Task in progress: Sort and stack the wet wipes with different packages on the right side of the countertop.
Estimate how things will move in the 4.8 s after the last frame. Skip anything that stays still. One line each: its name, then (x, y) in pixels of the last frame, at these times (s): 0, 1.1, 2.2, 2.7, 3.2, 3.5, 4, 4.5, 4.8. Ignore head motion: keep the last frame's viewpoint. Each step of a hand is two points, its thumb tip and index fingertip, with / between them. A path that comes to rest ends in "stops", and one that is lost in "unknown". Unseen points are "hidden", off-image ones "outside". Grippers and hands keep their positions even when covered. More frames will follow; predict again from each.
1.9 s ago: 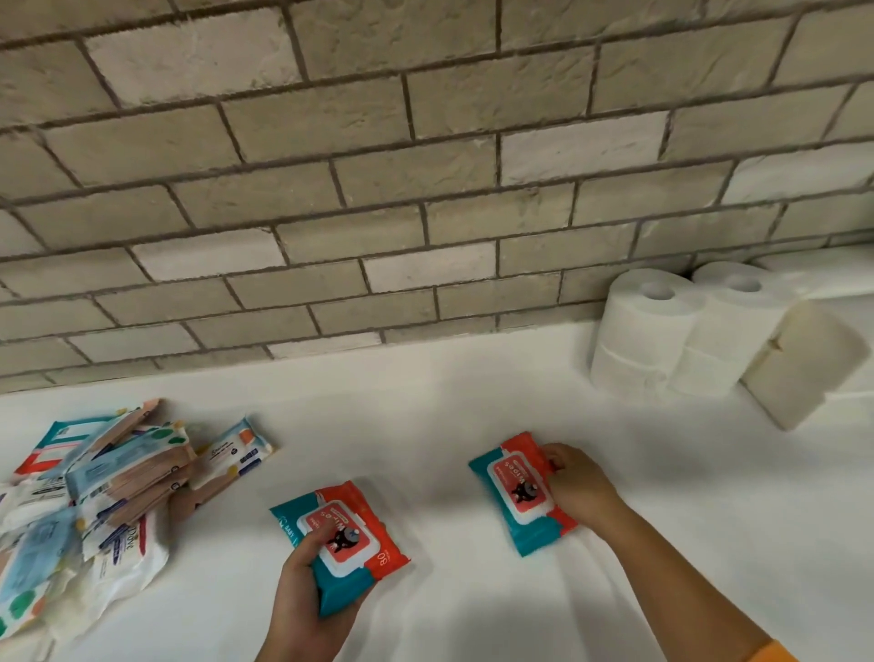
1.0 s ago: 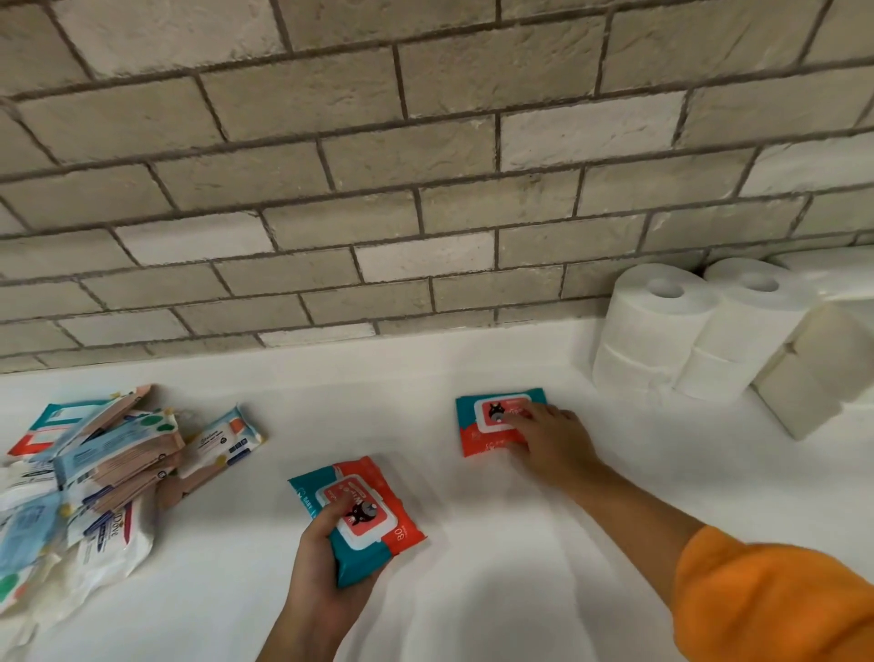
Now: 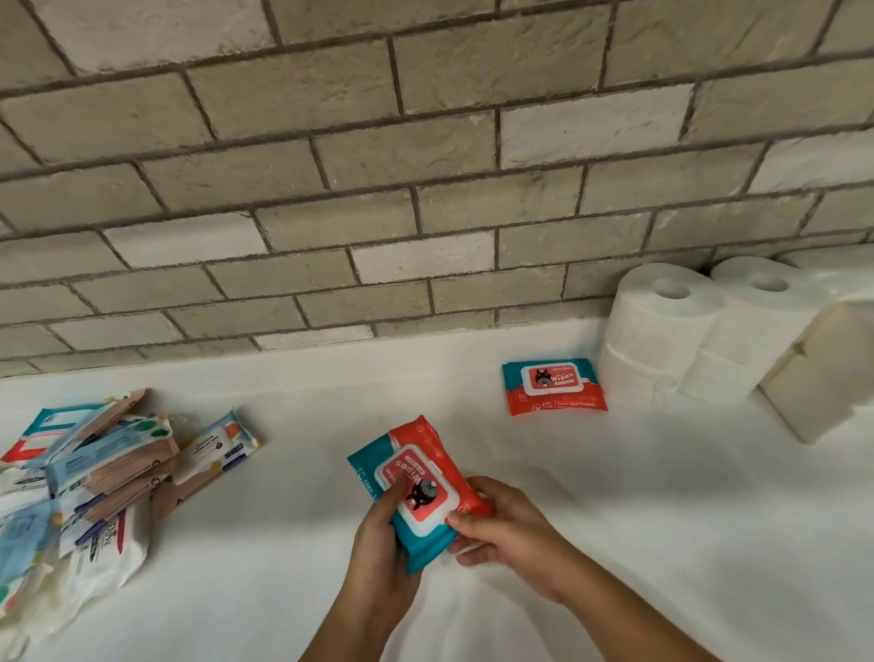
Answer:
teal and red wet wipes pack: (419, 491) (441, 421) (468, 392) stops
teal and red wet wipes pack: (48, 430) (48, 430) (48, 430) (48, 430) (48, 430) (48, 430) (64, 414) (49, 402) (63, 400)
pastel blue and pink wipes pack: (112, 457) (112, 457) (112, 457) (112, 457) (112, 457) (112, 457) (103, 457) (118, 457) (152, 458)
left hand: (409, 480)/(426, 472) (451, 450)/(452, 405) (396, 477)/(398, 468) (191, 513)/(200, 508) outside outside (71, 424)/(51, 429) (63, 417)/(49, 415) (61, 417)/(52, 402)
right hand: (444, 510)/(444, 490) (536, 429)/(547, 394) (468, 486)/(465, 467) (312, 497)/(316, 480) (183, 478)/(191, 469) (172, 462)/(186, 445) (109, 449)/(137, 445) (124, 448)/(140, 449) (164, 443)/(172, 438)

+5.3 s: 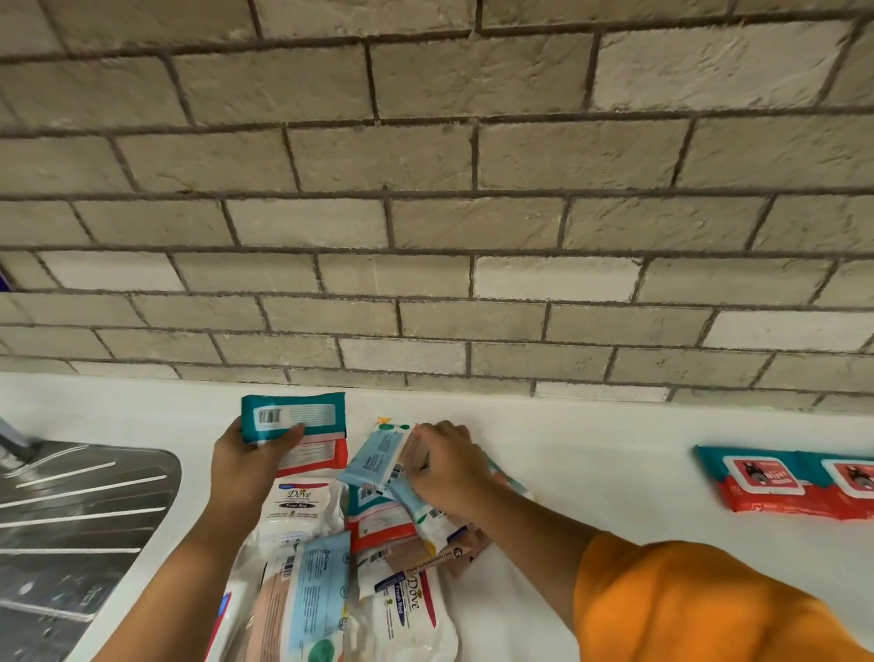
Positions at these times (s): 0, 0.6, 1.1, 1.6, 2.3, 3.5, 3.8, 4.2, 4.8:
teal and red wet wipes pack: (296, 430) (276, 473) (284, 475) (297, 488) (385, 528) (693, 585) (760, 566) (789, 555) outside
teal and red wet wipes pack: (380, 519) (381, 513) (385, 518) (398, 515) outside outside outside outside outside
pastel blue and pink wipes pack: (434, 508) (503, 475) stops
left hand: (299, 431)/(279, 417) (282, 470)/(260, 464) (289, 470)/(264, 466) (299, 485)/(280, 481) (380, 537)/(360, 514) (727, 606)/(682, 570) (798, 583)/(748, 545) (828, 565)/(774, 533) outside
right hand: (406, 477)/(405, 436) (377, 551)/(360, 500) (389, 563)/(380, 506) (400, 534)/(393, 502) (575, 582)/(540, 563) outside outside outside outside

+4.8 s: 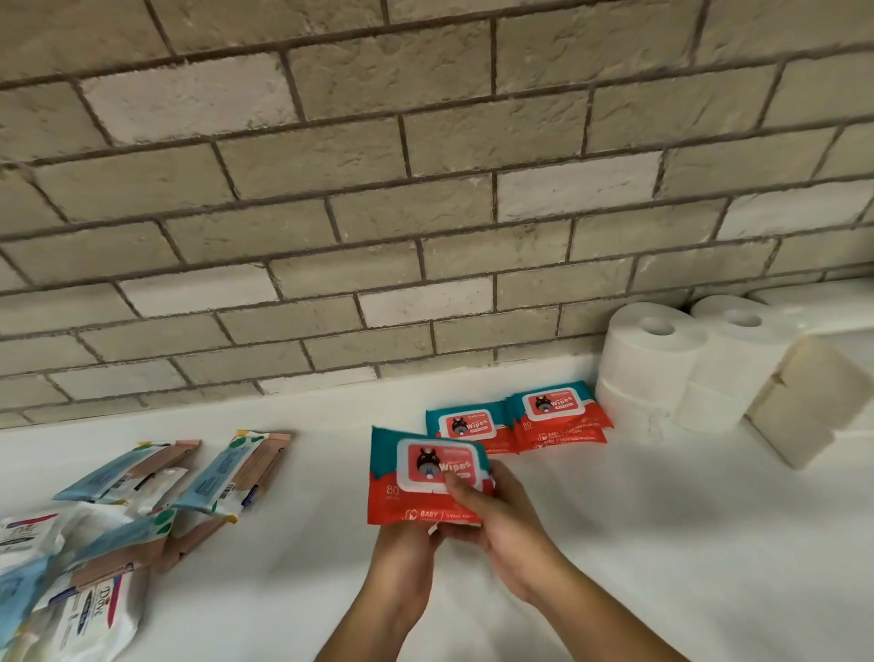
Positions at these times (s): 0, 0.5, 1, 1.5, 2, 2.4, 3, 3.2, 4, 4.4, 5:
teal and red wet wipes pack: (430, 478) (458, 449) (467, 415) stops
pastel blue and pink wipes pack: (130, 471) (130, 471) (130, 471) (130, 471) (130, 471) (130, 471) (130, 471) (130, 471) (138, 464) (144, 464) (101, 464)
left hand: (435, 488)/(439, 465) (421, 464)/(409, 450) (450, 424)/(435, 412) (456, 432)/(444, 420) (455, 433)/(444, 428) (454, 444)/(443, 426) (236, 533)/(240, 548) (144, 559)/(155, 565) (106, 516)/(128, 460) (115, 489)/(138, 450) (51, 481)/(69, 481)
right hand: (440, 473)/(450, 456) (470, 454)/(488, 419) (471, 408)/(496, 388) (531, 417)/(542, 398) (534, 430)/(544, 407) (525, 446)/(540, 414) (359, 522)/(358, 490) (285, 537)/(292, 496) (195, 527)/(212, 467) (235, 510)/(235, 464) (276, 494)/(266, 471)

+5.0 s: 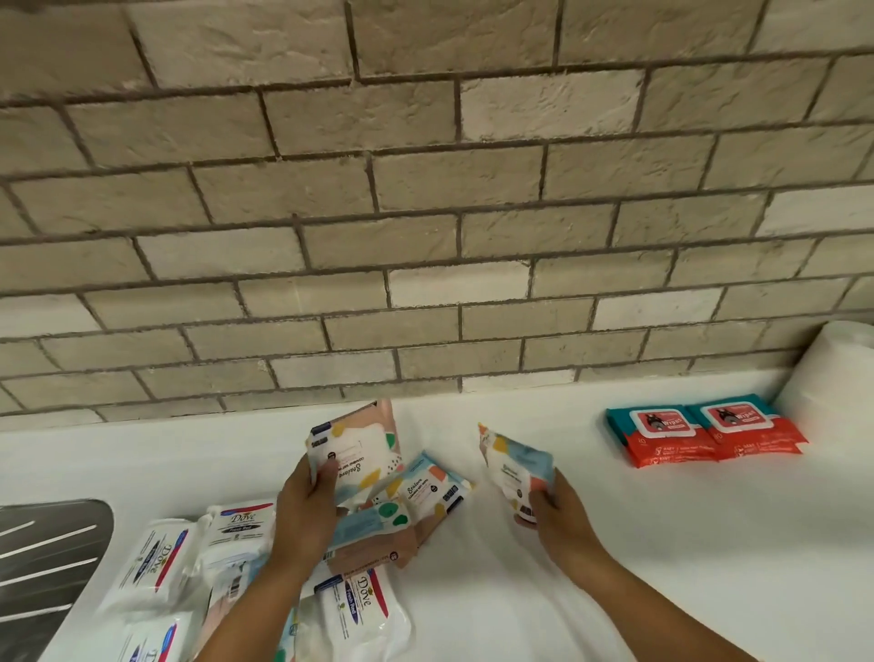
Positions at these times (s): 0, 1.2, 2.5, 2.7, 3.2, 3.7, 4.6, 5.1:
pastel blue and pink wipes pack: (355, 450) (499, 555) (622, 546) (625, 535) (719, 478) (740, 460) (673, 420) (670, 423)
pastel blue and pink wipes pack: (516, 471) (702, 508) (747, 419) stops
left hand: (332, 463)/(344, 464) (495, 544)/(491, 551) (608, 553)/(625, 555) (645, 534)/(618, 547) (758, 515)/(720, 492) (729, 475)/(704, 453) (675, 442)/(656, 435) (664, 457)/(635, 455)
right hand: (539, 487)/(524, 464) (738, 513)/(724, 494) (806, 433)/(785, 436) (803, 439)/(804, 456) (746, 490)/(726, 468) (765, 438)/(725, 413) (704, 411)/(704, 400) (725, 431)/(730, 418)

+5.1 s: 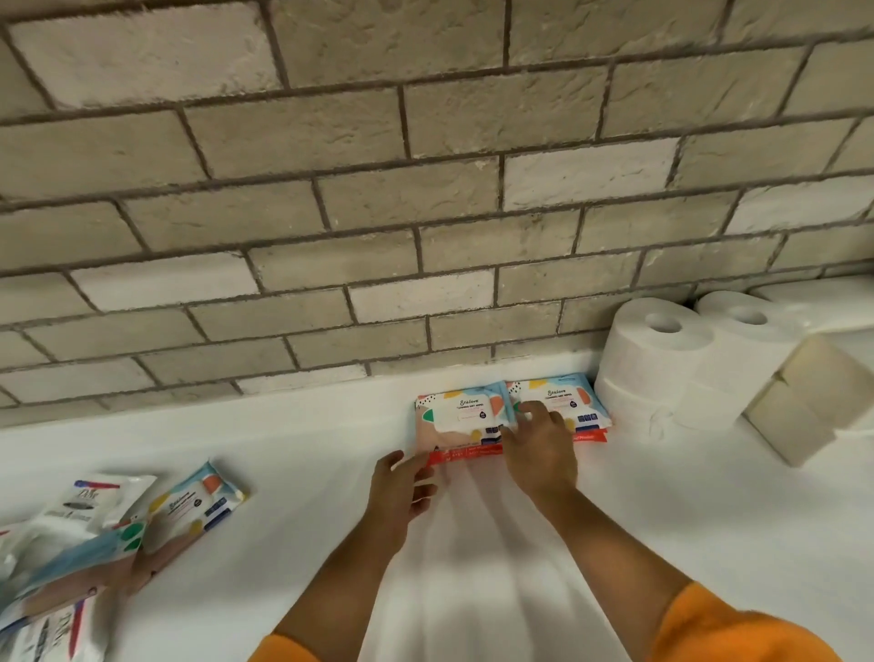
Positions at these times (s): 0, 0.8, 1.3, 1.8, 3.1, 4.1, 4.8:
pastel blue and pink wipes pack: outside outside outside outside (289, 546) (399, 467) (469, 415)
pastel blue and pink wipes pack: (75, 573) (75, 573) (73, 576) (74, 569) (457, 501) (556, 401) (559, 399)
left hand: (430, 459)/(413, 456) outside outside outside (269, 547)/(296, 519) (396, 475)/(389, 447) (461, 377)/(456, 368)
right hand: (504, 426)/(519, 409) (268, 655)/(247, 652) (67, 631)/(49, 583) (85, 586)/(44, 569) (458, 526)/(456, 480) (561, 401)/(555, 418) (567, 401)/(541, 427)

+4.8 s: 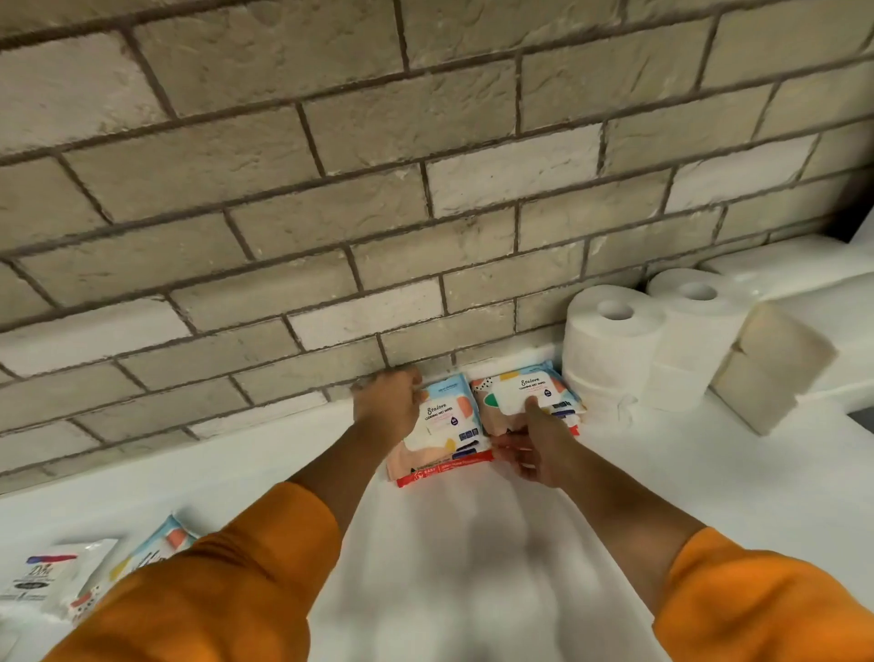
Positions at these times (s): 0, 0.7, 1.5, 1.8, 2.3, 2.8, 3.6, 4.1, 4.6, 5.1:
pastel blue and pink wipes pack: (150, 557) (150, 557) (150, 557) (150, 557) (150, 557) (146, 569) (224, 613) (279, 652) (378, 558) (464, 391)
left hand: (422, 390)/(417, 381) (464, 448)/(448, 401) (350, 496)/(346, 505) (192, 633)/(194, 656) outside (81, 621)/(92, 618) outside/(162, 629) outside (304, 625)/(310, 588) (429, 420)/(421, 401)
right hand: (531, 401)/(509, 431) (528, 414)/(510, 426) (422, 504)/(410, 504) (293, 585)/(283, 585) outside (103, 616)/(102, 618) (179, 644)/(212, 635) outside/(294, 643) (385, 595)/(411, 552) (489, 391)/(502, 370)

